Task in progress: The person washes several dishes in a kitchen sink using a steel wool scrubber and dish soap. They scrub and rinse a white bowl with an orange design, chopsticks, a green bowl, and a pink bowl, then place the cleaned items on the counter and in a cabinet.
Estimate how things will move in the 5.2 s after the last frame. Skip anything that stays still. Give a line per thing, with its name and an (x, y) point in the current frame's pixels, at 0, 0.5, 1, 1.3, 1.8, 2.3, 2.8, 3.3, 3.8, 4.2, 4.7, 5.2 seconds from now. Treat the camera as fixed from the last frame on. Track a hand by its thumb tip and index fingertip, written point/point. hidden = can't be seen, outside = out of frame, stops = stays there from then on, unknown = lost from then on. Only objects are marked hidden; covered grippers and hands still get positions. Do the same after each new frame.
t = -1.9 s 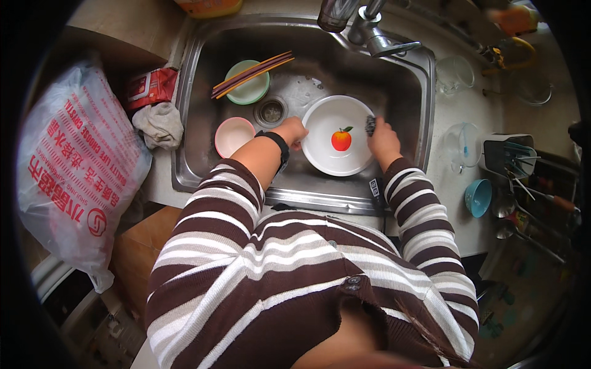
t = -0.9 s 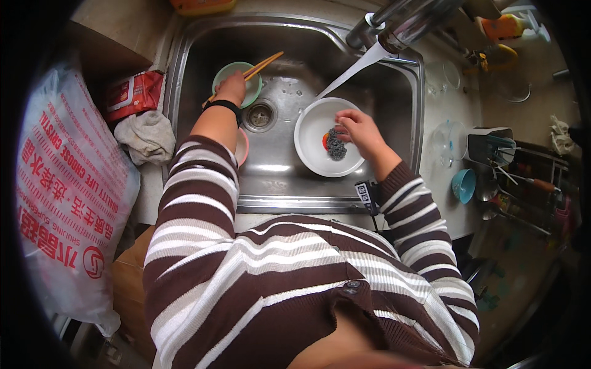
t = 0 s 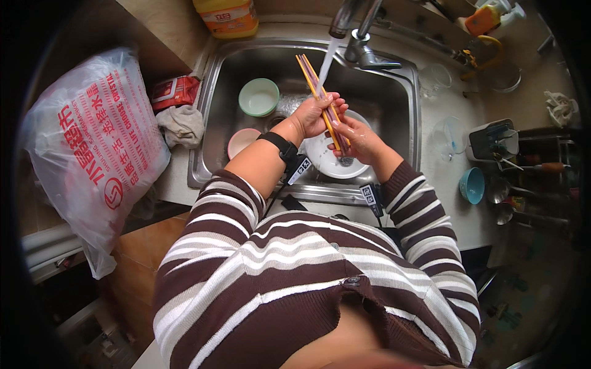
bunch of chopsticks: (323, 103) (323, 103) (344, 118) (344, 118) (345, 123) (348, 122) (346, 121) (345, 124) (314, 86) (300, 79) (364, 133) (521, 169)
left hand: (330, 93)/(336, 94) (325, 90)/(332, 90) (318, 74)/(322, 71) (319, 76)/(325, 74) (311, 77)/(316, 79) (313, 79)/(316, 78) (314, 81)/(316, 79) (317, 85)/(316, 81) (321, 75)/(323, 74) (316, 90)/(317, 91) (329, 138)/(336, 125) (301, 97)/(305, 98)
right hand: (335, 118)/(328, 123) (354, 124)/(347, 130) (377, 137)/(368, 143) (369, 136)/(362, 145) (374, 136)/(367, 144) (379, 134)/(371, 142) (376, 134)/(370, 144) (373, 135)/(368, 145) (344, 108)/(337, 116) (329, 98)/(319, 108) (359, 125)/(358, 130) (528, 160)/(521, 159)

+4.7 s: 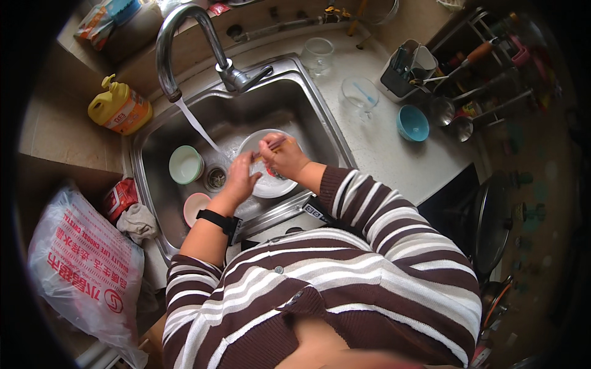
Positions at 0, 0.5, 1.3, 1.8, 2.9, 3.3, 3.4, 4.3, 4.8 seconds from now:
bunch of chopsticks: (270, 148) (443, 78) (430, 71) (425, 68) stops
green bowl: (187, 165) (187, 165) (188, 164) (191, 163) (229, 146) (230, 142) (231, 143) (236, 163) (211, 152)
left hand: (252, 167)/(250, 154) (212, 147)/(217, 145) (203, 169)/(211, 172) (197, 173)/(196, 173) (220, 157)/(218, 148) (226, 158)/(217, 145) (226, 156)/(214, 141) (223, 157)/(237, 164) (199, 152)/(219, 144)
right hand: (259, 145)/(262, 149) (444, 64)/(436, 68) (436, 58)/(458, 49) (304, 138)/(300, 130) (285, 180)/(279, 172) (284, 181)/(279, 174) (286, 182)/(281, 175) (249, 158)/(246, 149) (218, 134)/(218, 138)

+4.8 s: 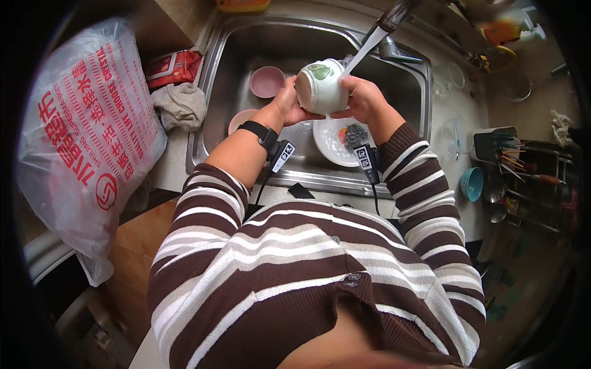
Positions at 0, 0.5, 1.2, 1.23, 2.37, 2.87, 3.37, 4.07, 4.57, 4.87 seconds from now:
green bowl: (322, 87) (334, 93) (338, 99) (337, 100) (450, 187) (453, 181) stops
small pink bowl: (267, 81) (267, 81) (267, 81) (267, 81) (268, 82) (290, 80) (332, 100) stops
left hand: (299, 76)/(321, 83) (320, 84)/(327, 95) (310, 105)/(316, 92) (311, 105)/(317, 94) (279, 100)/(266, 98) (286, 92)/(278, 88) (321, 91)/(313, 90) (315, 95)/(314, 88) (315, 98)/(313, 88) (313, 90)/(321, 97)
right hand: (342, 77)/(332, 79) (344, 93)/(340, 95) (335, 115)/(338, 107) (337, 115)/(346, 104) (438, 194)/(436, 189) (408, 151)/(405, 150) (334, 125)/(327, 113) (319, 121)/(310, 115) (320, 115)/(315, 111) (341, 121)/(337, 114)

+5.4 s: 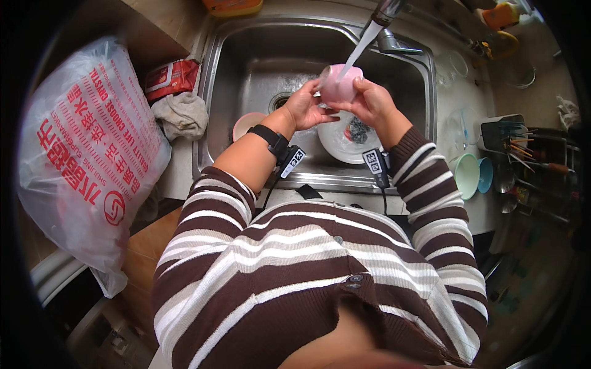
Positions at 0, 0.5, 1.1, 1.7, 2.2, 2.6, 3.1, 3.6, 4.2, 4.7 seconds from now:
small pink bowl: (340, 85) (334, 98) (404, 118) (469, 176) stops
pink-rimmed bowl with dotted pattern: (248, 125) (248, 125) (253, 133) (263, 140) (290, 105) (345, 94) (332, 98) (326, 93) (329, 97) (330, 98)
left hand: (319, 77)/(335, 86) (324, 100)/(329, 91) (243, 116)/(242, 104) (245, 126)/(246, 125) (270, 112)/(277, 99) (321, 87)/(319, 82) (312, 88)/(311, 79) (310, 90)/(303, 82) (314, 91)/(309, 82) (309, 86)/(315, 90)
right hand: (356, 76)/(343, 74) (349, 106)/(352, 110) (417, 131)/(425, 117) (466, 191)/(463, 189) (473, 182)/(475, 189) (323, 127)/(319, 109) (319, 124)/(311, 116) (319, 118)/(316, 114) (323, 119)/(318, 108) (344, 120)/(339, 115)

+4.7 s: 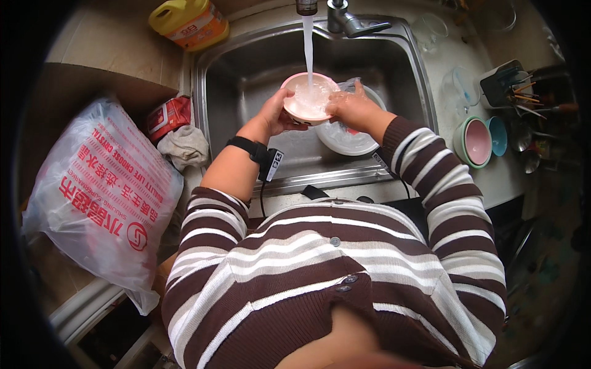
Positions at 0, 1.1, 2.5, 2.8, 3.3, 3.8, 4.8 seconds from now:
large white bowl with orange fruit design: (352, 121) (352, 121) (352, 121) (352, 121) (352, 121) (352, 121) (331, 119)
steel wool scrubber: (353, 112) (353, 112) (353, 112) (353, 112) (353, 112) (353, 112) (339, 112)
pink-rimmed bowl with dotted pattern: (310, 98) (303, 75) (330, 96) (331, 94) (435, 106) (487, 140) (486, 141)
left hand: (292, 91)/(301, 93) (293, 81)/(313, 89) (317, 100)/(322, 93) (308, 97)/(313, 93) (303, 89)/(307, 87) (304, 113)/(304, 111) (304, 122)/(300, 119)
right hand: (335, 114)/(329, 111) (313, 73)/(304, 72) (347, 111)/(353, 98) (351, 109)/(363, 81) (444, 125)/(463, 113) (482, 154)/(476, 149) (342, 127)/(330, 125)

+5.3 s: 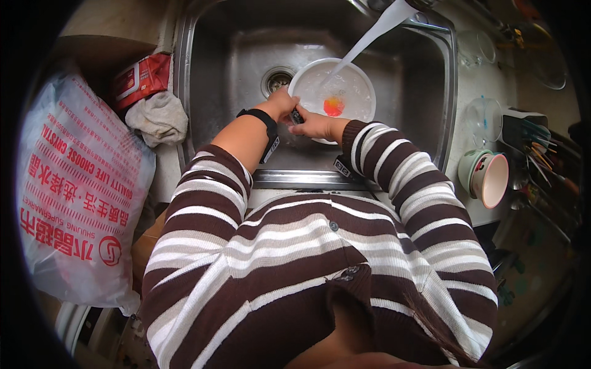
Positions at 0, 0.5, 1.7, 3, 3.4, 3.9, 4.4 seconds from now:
large white bowl with orange fruit design: (332, 101) (334, 103) (332, 93) (366, 66) (362, 66) (309, 39) (342, 105)
steel wool scrubber: (297, 116) (321, 135) hidden (313, 131) (313, 131) (313, 131) hidden
left hand: (300, 99)/(295, 94) (299, 108)/(304, 91) (279, 90)/(287, 75) (311, 46)/(337, 54) (296, 39)/(321, 47) (259, 52)/(290, 60) (299, 101)/(313, 104)
right hand: (289, 129)/(291, 107) (321, 155)/(307, 129) (370, 128)/(371, 116) (436, 74)/(411, 62) (434, 69)/(410, 62) (376, 27)/(353, 25) (367, 104)/(377, 113)

